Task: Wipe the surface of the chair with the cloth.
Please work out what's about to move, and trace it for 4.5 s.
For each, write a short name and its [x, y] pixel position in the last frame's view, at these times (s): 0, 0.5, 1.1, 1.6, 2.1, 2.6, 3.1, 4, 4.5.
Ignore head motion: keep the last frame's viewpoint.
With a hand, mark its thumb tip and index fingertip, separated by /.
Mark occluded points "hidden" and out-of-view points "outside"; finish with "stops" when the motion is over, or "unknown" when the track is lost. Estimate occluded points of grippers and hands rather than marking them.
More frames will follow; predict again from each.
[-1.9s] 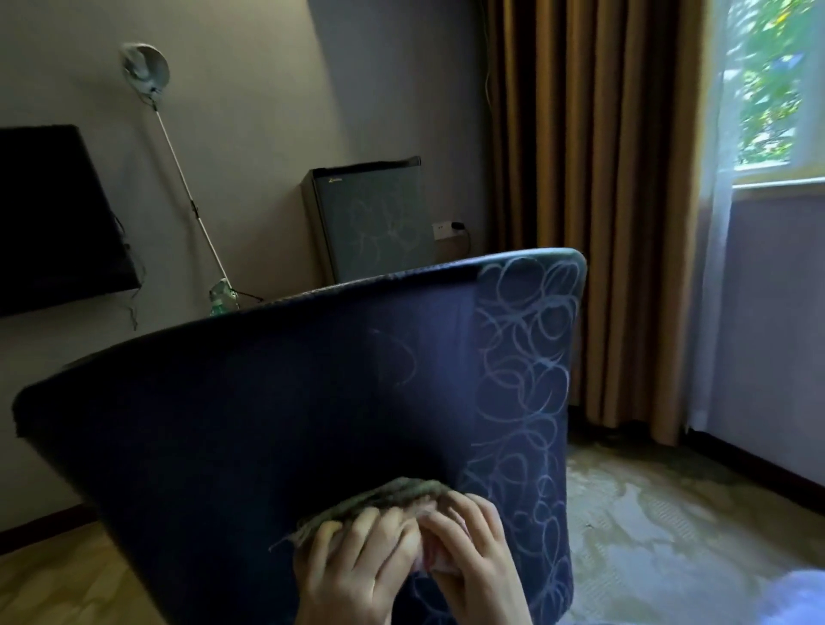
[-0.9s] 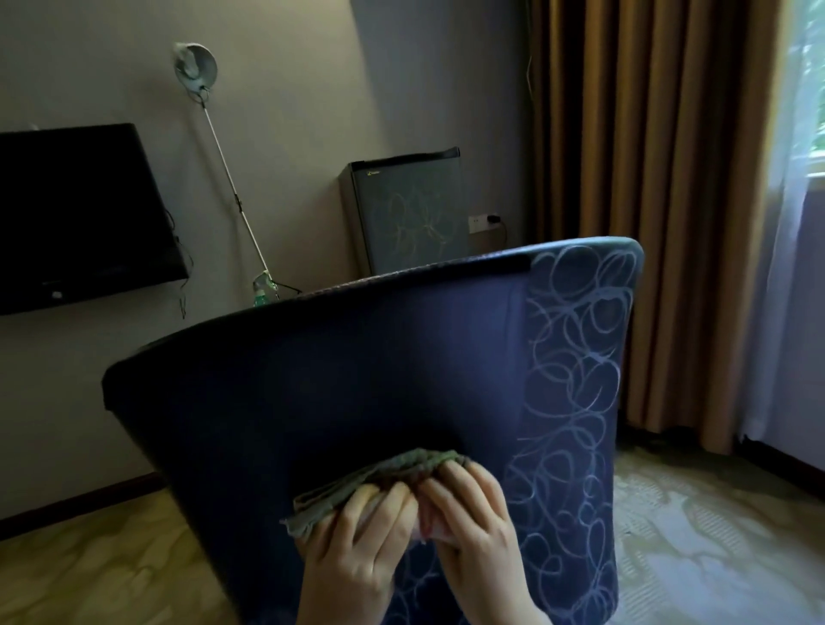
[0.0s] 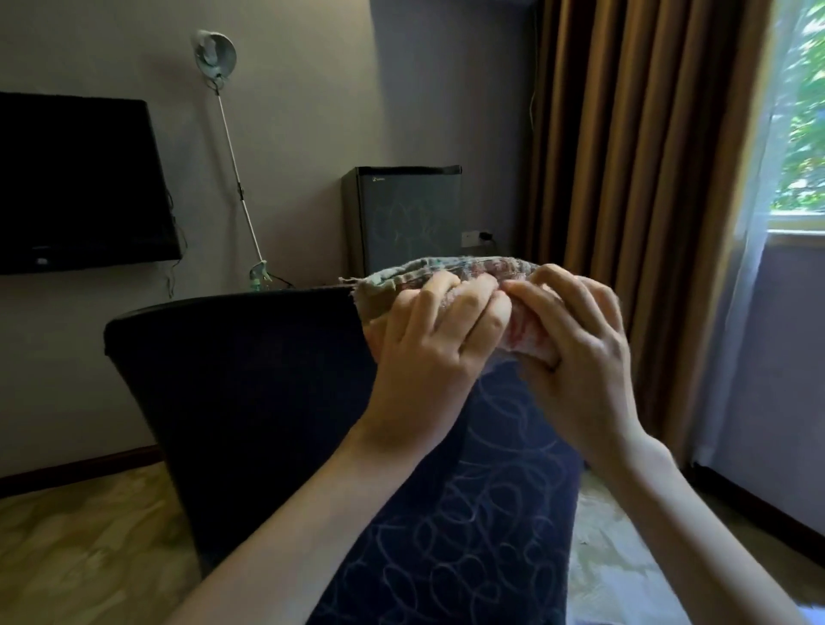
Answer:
folded patterned cloth: [458, 294] [391, 428] [438, 364] [431, 387] [418, 446] [560, 314] [441, 481] [543, 353] [456, 480]
left hand: [478, 318]/[494, 287] [398, 451]/[409, 430] [448, 395]/[471, 363] [440, 403]/[453, 383] [425, 460]/[445, 447] [589, 335]/[607, 324] [441, 495]/[457, 482] [551, 373]/[571, 359] [451, 494]/[471, 485]
right hand: [518, 328]/[518, 281] [428, 446]/[424, 418] [496, 399]/[494, 353] [481, 407]/[480, 371] [462, 464]/[446, 435] [598, 366]/[611, 320] [463, 516]/[468, 476] [576, 388]/[580, 354] [480, 511]/[484, 474]

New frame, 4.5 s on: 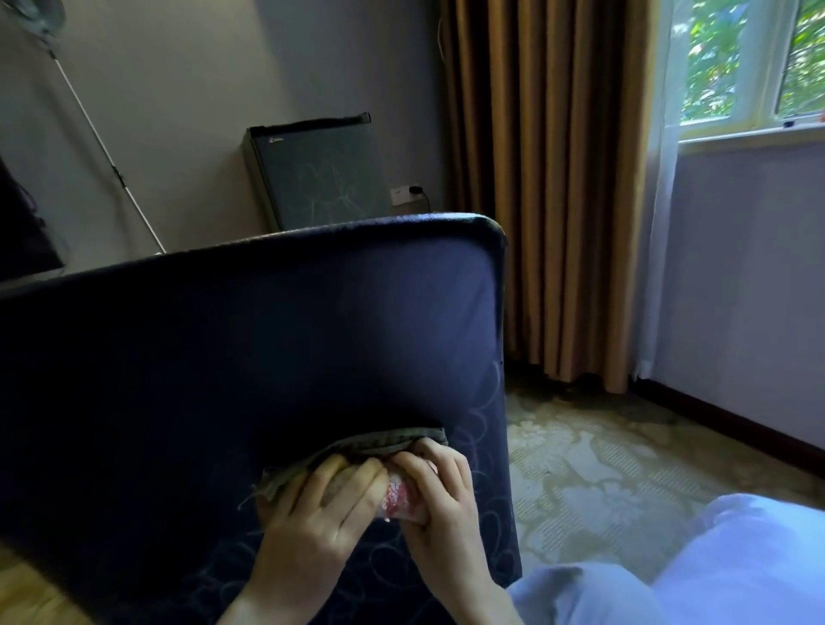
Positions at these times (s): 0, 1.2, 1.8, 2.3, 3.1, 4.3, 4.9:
folded patterned cloth: [363, 464] [363, 520] [439, 414] [290, 571] [295, 540] [276, 564] [266, 590]
left hand: [355, 482]/[381, 465] [363, 541]/[388, 522] [456, 432]/[473, 421] [287, 604]/[326, 570] [288, 559]/[312, 535] [266, 576]/[284, 557] [248, 602]/[271, 579]
right hand: [398, 489]/[395, 450] [391, 569]/[391, 512] [474, 468]/[479, 417] outside/[335, 561] [356, 549]/[338, 511] [332, 561]/[311, 529] [318, 580]/[294, 556]

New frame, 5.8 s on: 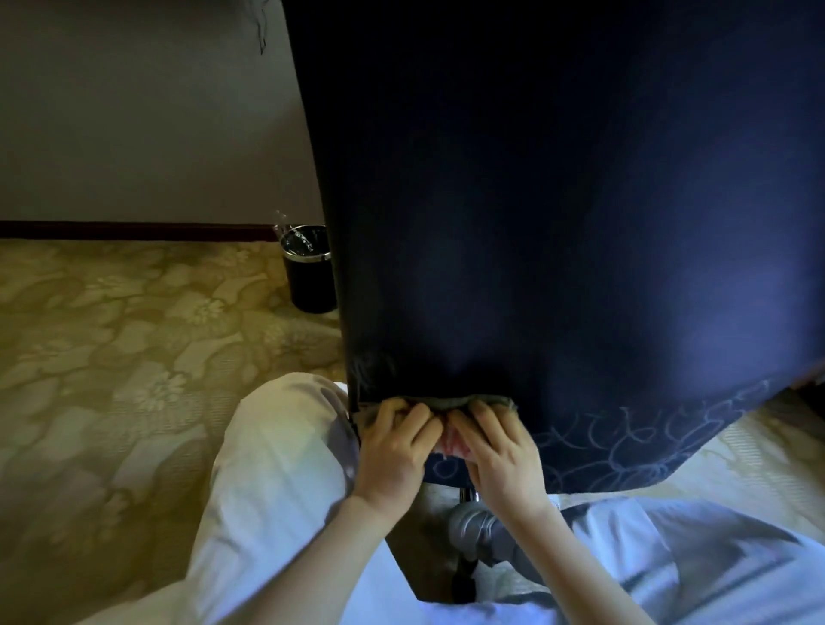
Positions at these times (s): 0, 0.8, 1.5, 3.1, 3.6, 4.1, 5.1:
folded patterned cloth: [438, 415] [359, 318] [383, 431] [387, 419] [411, 439] [433, 457] [443, 465]
left hand: [433, 428]/[436, 422] [338, 337]/[335, 309] [372, 429]/[368, 420] [395, 445]/[394, 434] unknown
right hand: [472, 429]/[457, 406] [388, 330]/[360, 311] [411, 464]/[387, 437] [407, 434]/[393, 434] unknown

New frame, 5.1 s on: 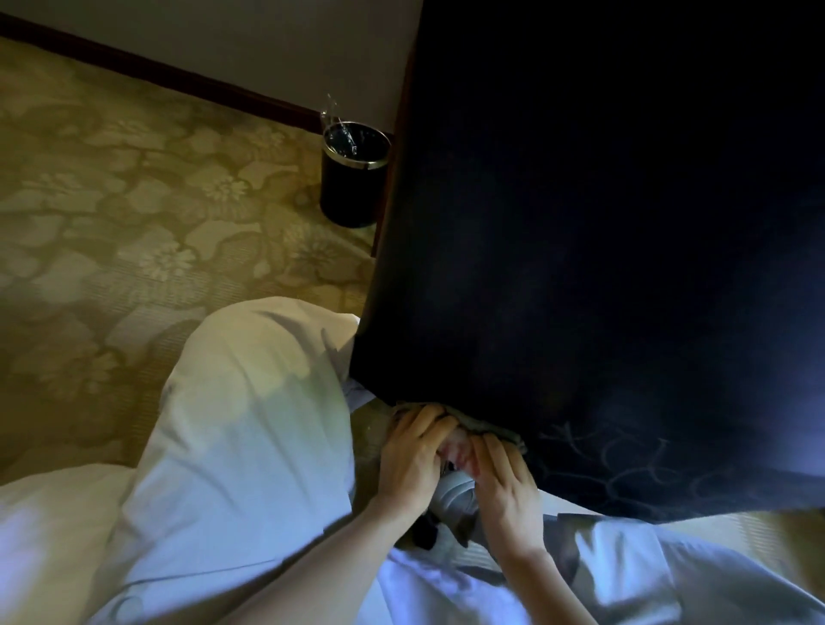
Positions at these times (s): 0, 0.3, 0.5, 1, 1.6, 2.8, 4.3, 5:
folded patterned cloth: [458, 433] [454, 454] [480, 452] [651, 407] [490, 481] [527, 447] [600, 456] [795, 461]
left hand: [434, 452]/[454, 421] [432, 472]/[447, 452] [456, 487]/[476, 451] [602, 403]/[651, 387] [444, 510]/[471, 488] [510, 463]/[529, 454] [608, 473]/[626, 473] outside/[815, 496]
right hand: [481, 467]/[482, 437] [453, 484]/[456, 463] [485, 479]/[482, 456] [710, 450]/[712, 402] [499, 508]/[491, 484] [554, 483]/[550, 449] [584, 499]/[613, 467] [748, 506]/[797, 473]

